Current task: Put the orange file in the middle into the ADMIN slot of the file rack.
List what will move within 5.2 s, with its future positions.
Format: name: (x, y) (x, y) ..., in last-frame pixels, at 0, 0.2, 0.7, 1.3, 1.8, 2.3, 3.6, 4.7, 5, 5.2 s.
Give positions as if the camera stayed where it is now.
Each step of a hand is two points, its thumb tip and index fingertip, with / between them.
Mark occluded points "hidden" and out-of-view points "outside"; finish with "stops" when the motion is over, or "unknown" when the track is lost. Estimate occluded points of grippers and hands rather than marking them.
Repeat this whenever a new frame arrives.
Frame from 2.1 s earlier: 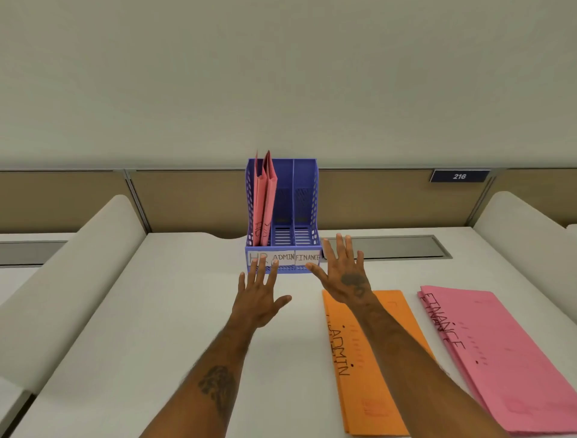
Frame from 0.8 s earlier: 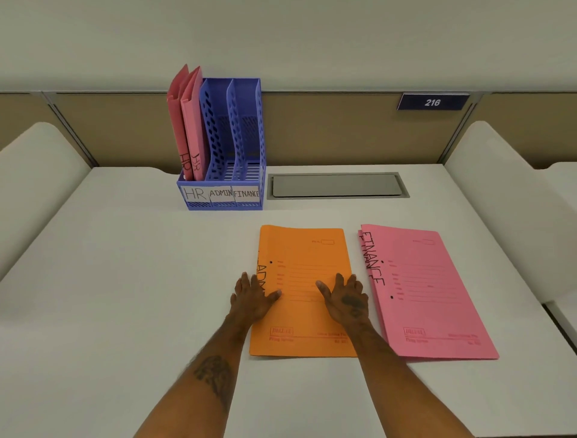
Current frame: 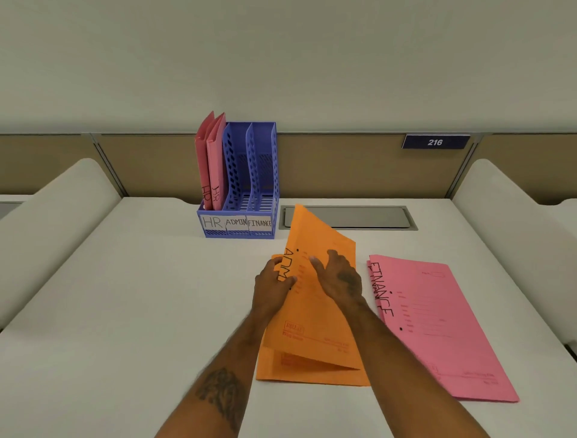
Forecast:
orange ADMIN file: (315, 291) (302, 254) (257, 191) (232, 157) (229, 141) (228, 163) (243, 165) stops
left hand: (296, 274)/(283, 259) (283, 246)/(275, 239) (241, 215)/(235, 209) (221, 171)/(209, 132) (204, 172)/(197, 138) (196, 171)/(189, 139) (189, 191)/(175, 149) (279, 268)/(267, 231) (289, 284)/(278, 247) (292, 296)/(279, 262)
right hand: (313, 255)/(331, 252) (285, 199)/(311, 193) (243, 139)/(257, 141) (211, 92)/(220, 93) (207, 101)/(215, 100) (202, 126)/(212, 124) (205, 178)/(231, 157) (306, 255)/(324, 235) (316, 272)/(334, 255) (321, 286)/(338, 272)

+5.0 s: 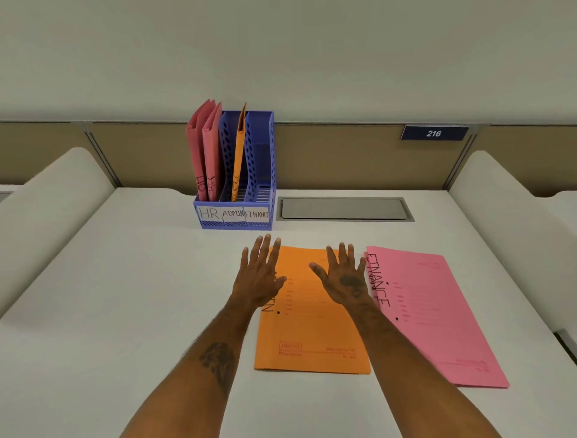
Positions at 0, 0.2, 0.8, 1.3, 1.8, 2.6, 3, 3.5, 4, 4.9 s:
orange ADMIN file: (239, 154) (239, 154) (239, 154) (239, 154) (239, 154) (239, 154) (239, 154) (244, 137) (220, 155) (214, 152)
orange ADMIN file: (312, 306) (312, 306) (309, 312) (311, 307) (309, 285) (272, 212) (272, 201) (269, 177) (248, 175) (227, 131)
left hand: (287, 275)/(276, 238) (289, 286)/(276, 253) (282, 299)/(263, 298) (289, 292)/(270, 287) (286, 264)/(273, 258) (270, 224)/(256, 213) (240, 205)/(231, 180) (237, 161)/(244, 124) (206, 158)/(207, 122) (200, 157)/(203, 132)
right hand: (314, 263)/(331, 246) (319, 277)/(336, 263) (327, 290)/(347, 287) (331, 280)/(346, 282) (301, 251)/(320, 244) (256, 155)/(274, 154) (244, 132)/(265, 134) (240, 102)/(263, 101) (214, 96)/(237, 92) (197, 91)/(219, 87)

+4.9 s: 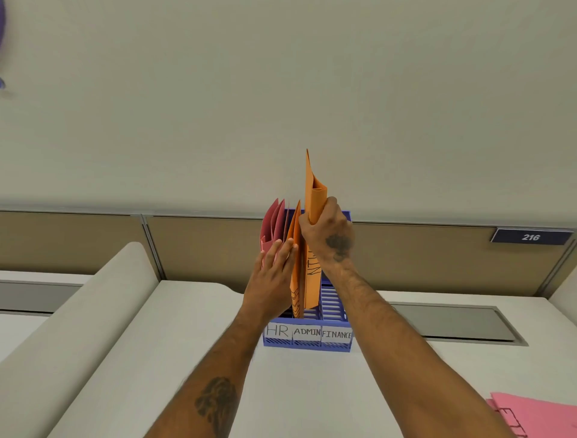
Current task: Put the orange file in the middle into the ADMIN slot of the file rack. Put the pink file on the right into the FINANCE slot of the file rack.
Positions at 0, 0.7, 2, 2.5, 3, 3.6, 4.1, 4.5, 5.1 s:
orange ADMIN file: (313, 239) (308, 262) stops
pink FINANCE file: (541, 418) (541, 418) (541, 418) (541, 418) (541, 418) outside outside outside outside
left hand: (295, 280)/(294, 245) (295, 277)/(294, 245) (329, 382)/(312, 330) outside/(424, 380) outside/(528, 420) outside outside outside outside/(510, 419)
right hand: (302, 209)/(324, 203) (306, 238)/(322, 239) (366, 396)/(381, 343) (492, 437)/(499, 393) outside outside outside outside outside

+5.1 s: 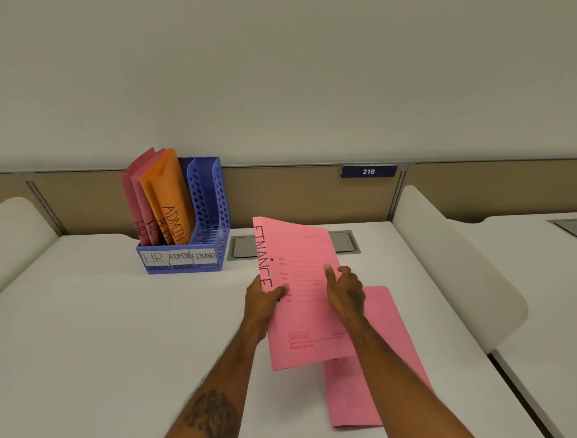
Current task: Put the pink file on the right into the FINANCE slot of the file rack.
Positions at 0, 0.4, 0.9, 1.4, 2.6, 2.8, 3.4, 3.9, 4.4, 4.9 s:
pink FINANCE file: (304, 291) (217, 266) (177, 249) (171, 209) (182, 183) (186, 192) (190, 197) stops
left hand: (286, 290)/(279, 278) (206, 270)/(200, 260) (178, 260)/(165, 242) (156, 200)/(135, 166) (158, 201)/(153, 173) (156, 200)/(151, 173) (155, 204)/(148, 170) (143, 229)/(124, 193) (166, 253)/(150, 216) (262, 276)/(247, 243)
right hand: (327, 265)/(339, 269) (187, 213)/(219, 205) (168, 188)/(182, 172) (157, 143)/(168, 119) (160, 161)/(165, 146) (166, 172)/(171, 157) (161, 187)/(178, 166) (155, 222)/(172, 194) (178, 253)/(204, 224) (288, 279)/(303, 253)

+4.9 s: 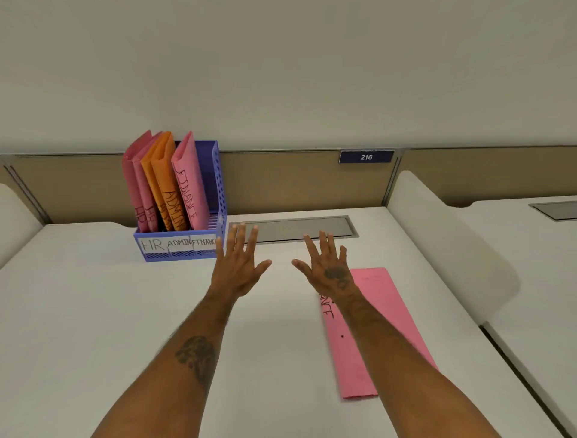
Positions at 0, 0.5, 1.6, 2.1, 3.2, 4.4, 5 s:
pink FINANCE file: (374, 330) (374, 330) (351, 326) (319, 300) (204, 235) (183, 144) (184, 164)
left hand: (269, 258)/(253, 225) (331, 296)/(312, 266) (345, 316)/(323, 307) (313, 293)/(300, 287) (201, 272)/(182, 269) (163, 190)/(150, 152) (156, 191)/(145, 155)
right hand: (296, 260)/(308, 235) (358, 292)/(364, 273) (392, 303)/(399, 309) (359, 283)/(360, 288) (183, 185)/(202, 171) (174, 102)/(183, 79) (174, 148)/(180, 130)

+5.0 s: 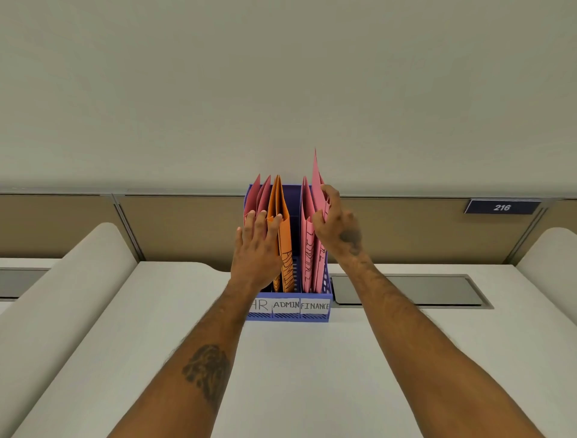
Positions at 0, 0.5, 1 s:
pink FINANCE file: (320, 226) (321, 236) (324, 241)
left hand: (282, 254)/(276, 213) (279, 255)/(273, 214) (276, 283)/(262, 235)
right hand: (318, 210)/(323, 188) (320, 221)/(325, 208) (314, 251)/(331, 224)

